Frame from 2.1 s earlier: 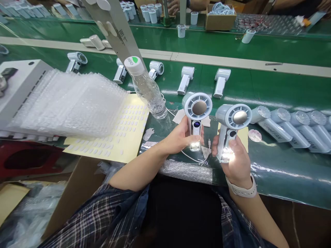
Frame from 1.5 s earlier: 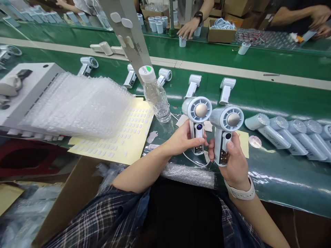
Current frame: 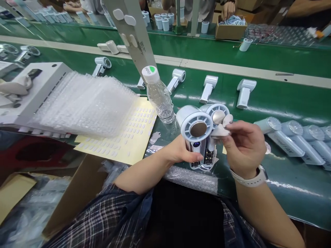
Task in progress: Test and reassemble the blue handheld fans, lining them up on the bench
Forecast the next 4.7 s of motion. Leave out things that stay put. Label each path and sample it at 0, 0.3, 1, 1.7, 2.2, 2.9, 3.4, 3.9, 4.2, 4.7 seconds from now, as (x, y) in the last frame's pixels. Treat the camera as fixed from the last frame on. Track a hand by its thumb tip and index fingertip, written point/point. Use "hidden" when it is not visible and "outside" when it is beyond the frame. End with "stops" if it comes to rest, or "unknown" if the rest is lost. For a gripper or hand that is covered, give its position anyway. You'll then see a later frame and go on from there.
blue handheld fan: (194, 134) (194, 135) (194, 135) (188, 135) (186, 126) (192, 125) (206, 135) (211, 140) (206, 138) (210, 139)
blue handheld fan: (214, 126) (213, 124) (213, 123) (210, 121) (204, 119) (215, 125) (234, 146) (242, 145) (235, 141) (239, 144)
blue handheld fan: (246, 92) (246, 92) (246, 92) (246, 92) (255, 87) (217, 102) (193, 112) stops
left hand: (206, 164)/(208, 140) (207, 165)/(215, 137) (209, 165)/(211, 138) (202, 166)/(204, 142) (198, 157)/(207, 130) (187, 127)/(203, 124) (205, 134)/(213, 128) (211, 153)/(215, 134) (208, 145)/(212, 133) (207, 137)/(212, 128)
right hand: (219, 134)/(222, 130) (215, 133)/(215, 131) (218, 135)/(216, 135) (222, 129)/(221, 124) (219, 84)/(232, 92) (205, 137)/(201, 126) (229, 162)/(227, 142) (243, 150)/(229, 144) (232, 151)/(225, 138) (235, 160)/(238, 137)

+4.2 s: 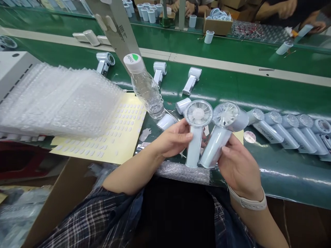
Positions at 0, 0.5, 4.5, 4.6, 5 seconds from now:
blue handheld fan: (196, 130) (198, 130) hidden outside outside
blue handheld fan: (192, 80) (192, 80) (192, 80) (192, 80) (212, 71)
left hand: (198, 135)/(201, 124) (197, 129)/(202, 120) unknown
right hand: (221, 141)/(214, 129) (224, 149)/(227, 127) unknown

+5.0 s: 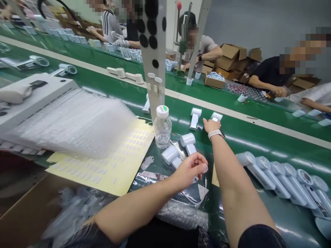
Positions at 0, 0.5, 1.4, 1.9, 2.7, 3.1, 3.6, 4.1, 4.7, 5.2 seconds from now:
blue handheld fan: (216, 119) (204, 141) (209, 166) (204, 162) (221, 157) (254, 185) (248, 182) (246, 183) (243, 184) (244, 186)
blue handheld fan: (195, 118) (193, 140) (187, 154) (181, 151) (214, 178) (204, 161) (210, 162) (207, 161) (208, 162) (205, 158)
white charging cable: (201, 199) (201, 199) (186, 202) (190, 204) (202, 203) (208, 202) stops
left hand: (211, 164)/(204, 164) (196, 152)/(197, 142) (179, 158)/(194, 163) (173, 155)/(191, 163) (215, 200)/(213, 172) (219, 193)/(214, 176) (219, 193)/(213, 170) (217, 184)/(210, 172) (217, 186)/(211, 172) (216, 179)/(207, 165)
right hand: (201, 120)/(205, 119) (194, 155)/(198, 147) (193, 192)/(194, 202) (199, 192)/(195, 200) (217, 187)/(219, 166) (237, 193)/(235, 179) (232, 190)/(233, 176) (233, 190)/(231, 179) stops

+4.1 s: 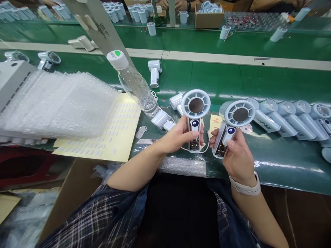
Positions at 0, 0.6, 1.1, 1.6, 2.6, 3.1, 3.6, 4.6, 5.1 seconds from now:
blue handheld fan: (233, 124) (228, 125) (230, 126) (230, 128) (235, 133) (237, 133) (235, 151) (299, 158) outside
blue handheld fan: (195, 116) (196, 118) (192, 116) (198, 118) (197, 123) (206, 126) (196, 146) (163, 145) hidden
left hand: (201, 134)/(198, 125) (201, 135)/(198, 125) (201, 129)/(194, 120) (192, 123)/(190, 119) (195, 126)/(203, 126) (199, 140)/(198, 125) (203, 147)/(210, 134) unknown
right hand: (224, 137)/(223, 128) (223, 138)/(219, 130) (225, 137)/(220, 129) (238, 134)/(221, 130) (247, 133)/(227, 130) (238, 128)/(233, 121) (211, 156)/(226, 133) unknown

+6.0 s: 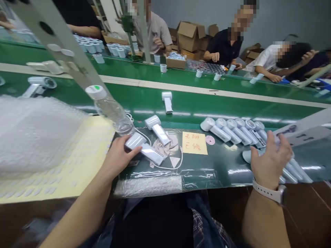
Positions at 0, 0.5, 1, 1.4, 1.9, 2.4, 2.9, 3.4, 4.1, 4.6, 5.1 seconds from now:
blue handheld fan: (143, 147) (136, 153) (143, 141) (133, 140) (132, 143) (124, 145) (128, 149) (158, 150) stops
blue handheld fan: (167, 101) (169, 101) (158, 135) (150, 132) (143, 134) (140, 134) (142, 135) (169, 139) stops
white charging cable: (171, 168) (171, 168) (172, 175) (159, 186) (147, 183) (150, 179) (156, 183) (136, 140) stops
left hand: (142, 145)/(134, 136) (128, 154)/(138, 134) (124, 137)/(158, 133) (106, 139)/(149, 139) (108, 148)/(147, 145) (96, 147)/(139, 148) (99, 156)/(143, 151) (147, 151)/(171, 160) (151, 151)/(173, 161) stops
right hand: (250, 144)/(264, 131) (163, 110)/(164, 108) (175, 155)/(176, 145) (160, 175)/(162, 169) (155, 167)/(157, 178) (157, 164)/(159, 174) (161, 164)/(160, 173) (154, 164)/(172, 158) stops

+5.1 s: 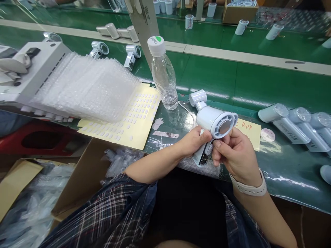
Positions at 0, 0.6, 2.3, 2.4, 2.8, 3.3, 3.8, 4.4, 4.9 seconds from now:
blue handheld fan: (212, 131) (208, 127) (199, 121) (202, 125) (216, 138) (170, 124) stops
blue handheld fan: (233, 120) (226, 113) (219, 123) (222, 123) (232, 126) (239, 128) (224, 133) (226, 132) (224, 136)
left hand: (208, 130)/(220, 147) (205, 129)/(214, 140) (187, 109)/(205, 133) (195, 118)/(208, 133) (217, 151)/(219, 142) (152, 115)/(154, 111) (152, 119)/(155, 121) (214, 173)/(201, 169) (123, 107)/(120, 105)
right hand: (208, 144)/(226, 145) (208, 140)/(215, 140) (254, 116)/(256, 115) (241, 118)/(253, 101) (227, 152)/(228, 125) (225, 147)/(224, 133) (218, 142)/(213, 137) (217, 145)/(213, 137) (207, 156)/(209, 139)

